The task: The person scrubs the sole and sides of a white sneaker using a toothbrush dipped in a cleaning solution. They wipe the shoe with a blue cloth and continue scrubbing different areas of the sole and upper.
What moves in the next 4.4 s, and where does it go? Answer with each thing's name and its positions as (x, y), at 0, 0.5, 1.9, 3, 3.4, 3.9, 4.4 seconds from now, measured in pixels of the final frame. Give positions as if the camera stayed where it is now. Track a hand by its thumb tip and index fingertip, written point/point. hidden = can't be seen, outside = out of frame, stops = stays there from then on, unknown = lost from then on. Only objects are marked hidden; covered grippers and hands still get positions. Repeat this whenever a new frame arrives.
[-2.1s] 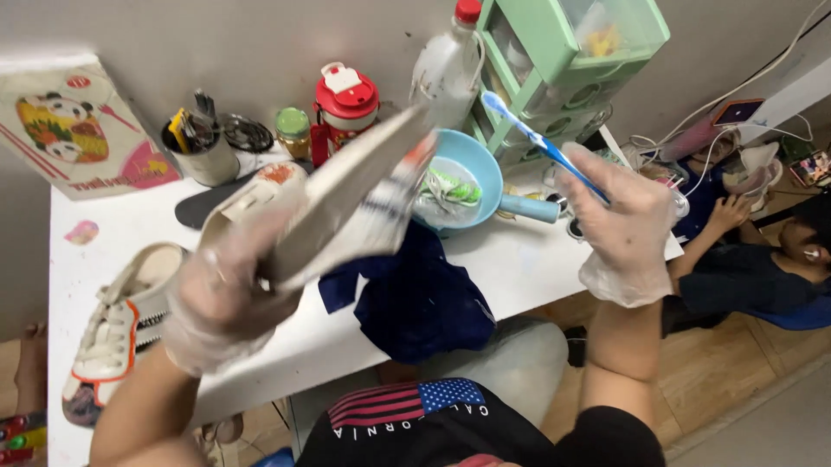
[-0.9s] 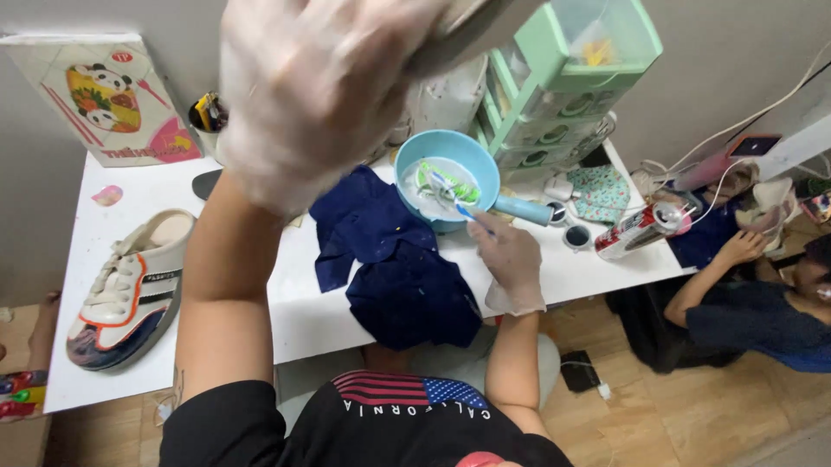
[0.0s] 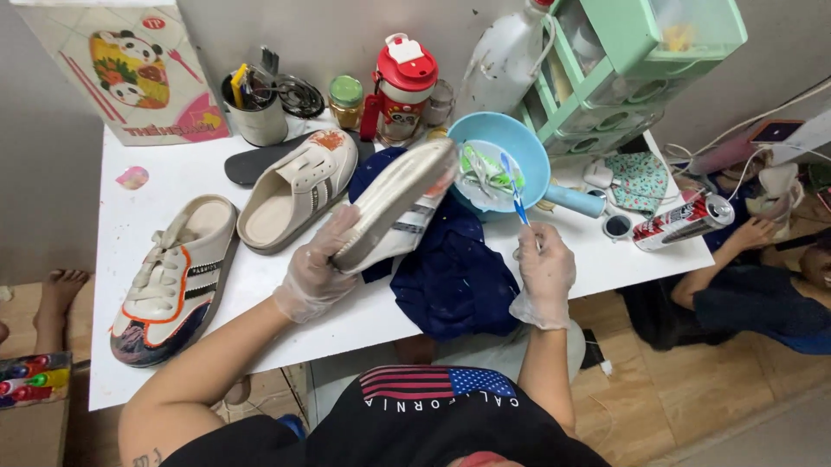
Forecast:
white sneaker with dark stripes and orange-marked toe: (397, 208) (379, 209) (374, 201) stops
blue and white toothbrush: (517, 198) (466, 216) (391, 223) (366, 243) (343, 258) (361, 239) (417, 205)
left hand: (353, 250)/(326, 240) (353, 248)/(332, 228) (353, 234)/(329, 212) (349, 228)/(335, 204) (350, 239)/(334, 208) (355, 231)/(341, 211) (347, 234)/(326, 206)
right hand: (527, 225)/(528, 229) (471, 243)/(477, 224) (400, 261)/(397, 243) (387, 274)/(385, 261) (383, 276)/(375, 263) (383, 273)/(383, 254) (426, 248)/(424, 232)

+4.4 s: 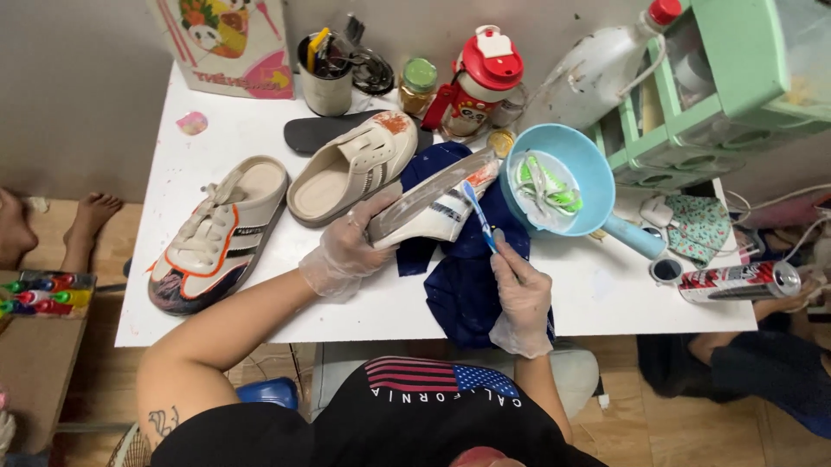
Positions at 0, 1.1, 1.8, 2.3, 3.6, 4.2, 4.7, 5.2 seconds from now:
white sneaker with dark stripes and orange-marked toe: (435, 201) (424, 200) (411, 204) (412, 210) (411, 217) (417, 215) stops
blue and white toothbrush: (482, 218) (505, 200) (458, 233) (458, 224) (617, 218) (584, 203) (554, 176) (557, 186)
left hand: (401, 230)/(387, 198) (394, 240)/(377, 209) (375, 247)/(356, 208) (372, 257)/(363, 213) (360, 253)/(357, 207) (376, 248)/(372, 206) (383, 245)/(380, 203) (378, 248)/(372, 203)
right hand: (480, 263)/(483, 247) (498, 243)/(499, 229) (483, 253)/(477, 250) (487, 247)/(487, 240) (633, 227)/(632, 221) (603, 211)/(587, 201) (573, 189)/(555, 172) (583, 153)/(596, 161)

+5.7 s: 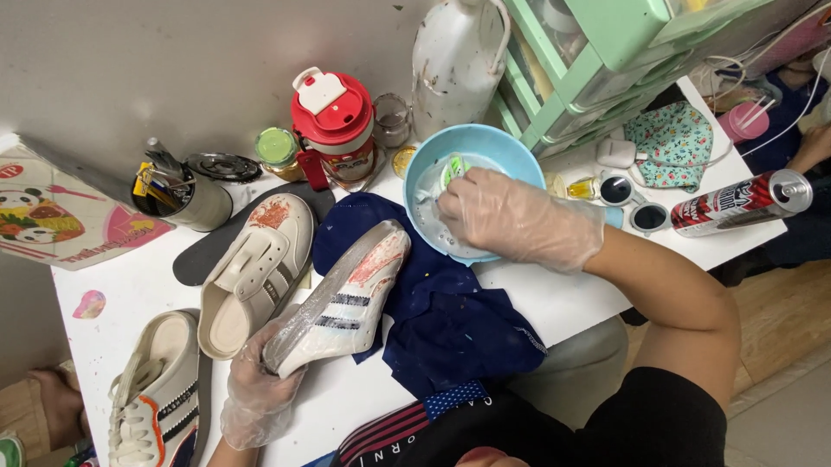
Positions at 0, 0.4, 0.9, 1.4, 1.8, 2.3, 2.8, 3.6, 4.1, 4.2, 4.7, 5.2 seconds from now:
white sneaker with dark stripes and orange-marked toe: (340, 298) (340, 299) (342, 294) (348, 303) (352, 311) (353, 312) (355, 313) (341, 315) (341, 303) stops
blue and white toothbrush: (461, 241) (464, 257) (489, 274) (538, 284) (385, 356) (403, 319) (364, 334) (390, 339) (397, 303) (405, 293) (397, 313) (354, 346)
left hand: (311, 359)/(283, 320) (312, 360)/(285, 320) (314, 362)/(284, 319) (317, 367)/(289, 332) (322, 363)/(301, 340) (321, 372)/(301, 338) (323, 372)/(305, 336) (315, 368)/(284, 346) (317, 363)/(288, 325) (317, 359)/(285, 325) (310, 362)/(281, 320) (309, 357)/(284, 331)
right hand: (464, 207)/(455, 209) (477, 270)/(470, 262) (518, 302)/(521, 289) (545, 311)/(547, 297) (426, 383)/(420, 364) (430, 360)/(423, 345) (413, 352)/(408, 340) (409, 367)/(399, 354) (427, 341)/(419, 324) (426, 343)/(420, 327) (427, 334)/(423, 314) (386, 357)/(385, 341)

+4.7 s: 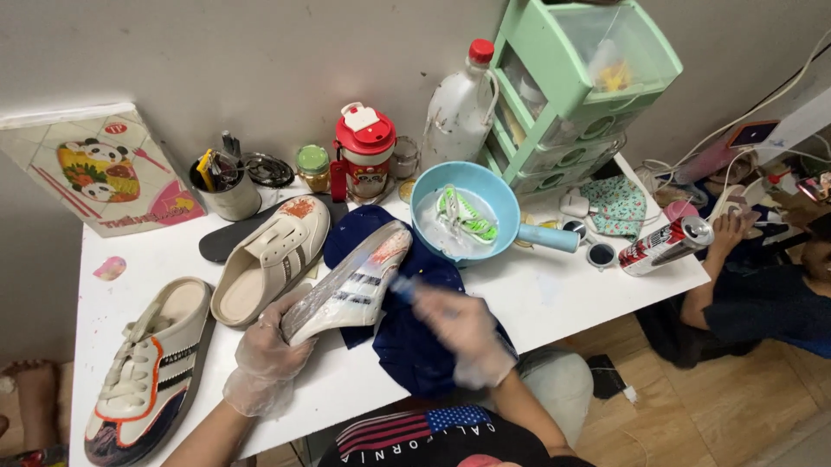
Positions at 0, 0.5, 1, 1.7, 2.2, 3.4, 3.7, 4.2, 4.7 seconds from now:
blue and white toothbrush: (400, 285) (361, 305) (419, 255) (382, 296) (397, 287) (403, 283) (399, 298) (421, 275) (407, 288)
right hand: (423, 304)/(420, 290) (388, 317)/(388, 305) (428, 291)/(432, 276) (405, 315)/(406, 303) (403, 314)/(405, 301) (407, 318)/(408, 305) (407, 328)/(408, 316) (427, 314)/(428, 306) (425, 309)/(427, 295)

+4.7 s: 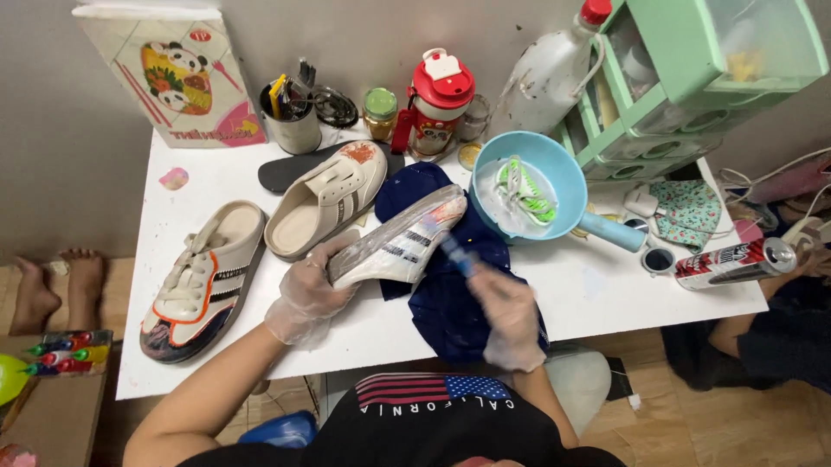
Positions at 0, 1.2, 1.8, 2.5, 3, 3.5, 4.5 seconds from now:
blue and white toothbrush: (453, 250) (456, 236) (448, 244) (456, 243) (469, 228) (456, 227) (431, 252)
left hand: (361, 268)/(348, 239) (358, 267)/(347, 243) (350, 270)/(339, 247) (351, 268)/(340, 246) (353, 270)/(341, 251) (355, 271)/(339, 248) (355, 276)/(344, 261)
right hand: (467, 275)/(472, 262) (463, 275)/(465, 262) (467, 271)/(468, 259) (478, 271)/(478, 261) (474, 268)/(472, 256) (460, 275)/(455, 262) (451, 278)/(449, 264)

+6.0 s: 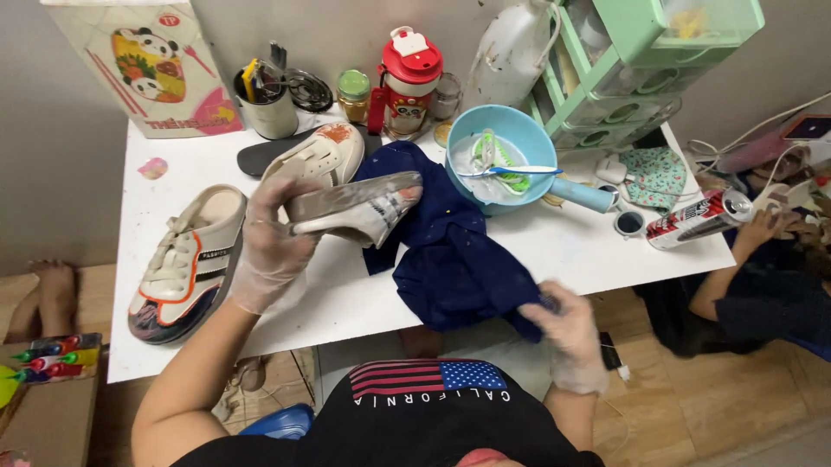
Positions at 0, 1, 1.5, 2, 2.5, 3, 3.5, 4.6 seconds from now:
white sneaker with dark stripes and orange-marked toe: (357, 208) (335, 170) (360, 163) (328, 146) (333, 142) (323, 169) (327, 157) (339, 164)
dark blue cloth: (444, 246) (423, 214) (431, 237) (422, 205) (427, 225) (408, 205) (431, 222) (439, 232)
left hand: (341, 200)/(303, 176) (363, 194)/(344, 151) (364, 169)/(349, 117) (344, 170)/(353, 117) (334, 140)/(333, 87) (317, 170)/(323, 113) (324, 176)/(332, 126) (313, 177)/(320, 130)
right hand: (523, 306)/(537, 293) (359, 195)/(360, 145) (409, 165)/(420, 166) (352, 195)/(346, 145) (398, 232)/(414, 187) (370, 155)/(351, 109) (367, 181)/(363, 149) (474, 302)/(457, 290)

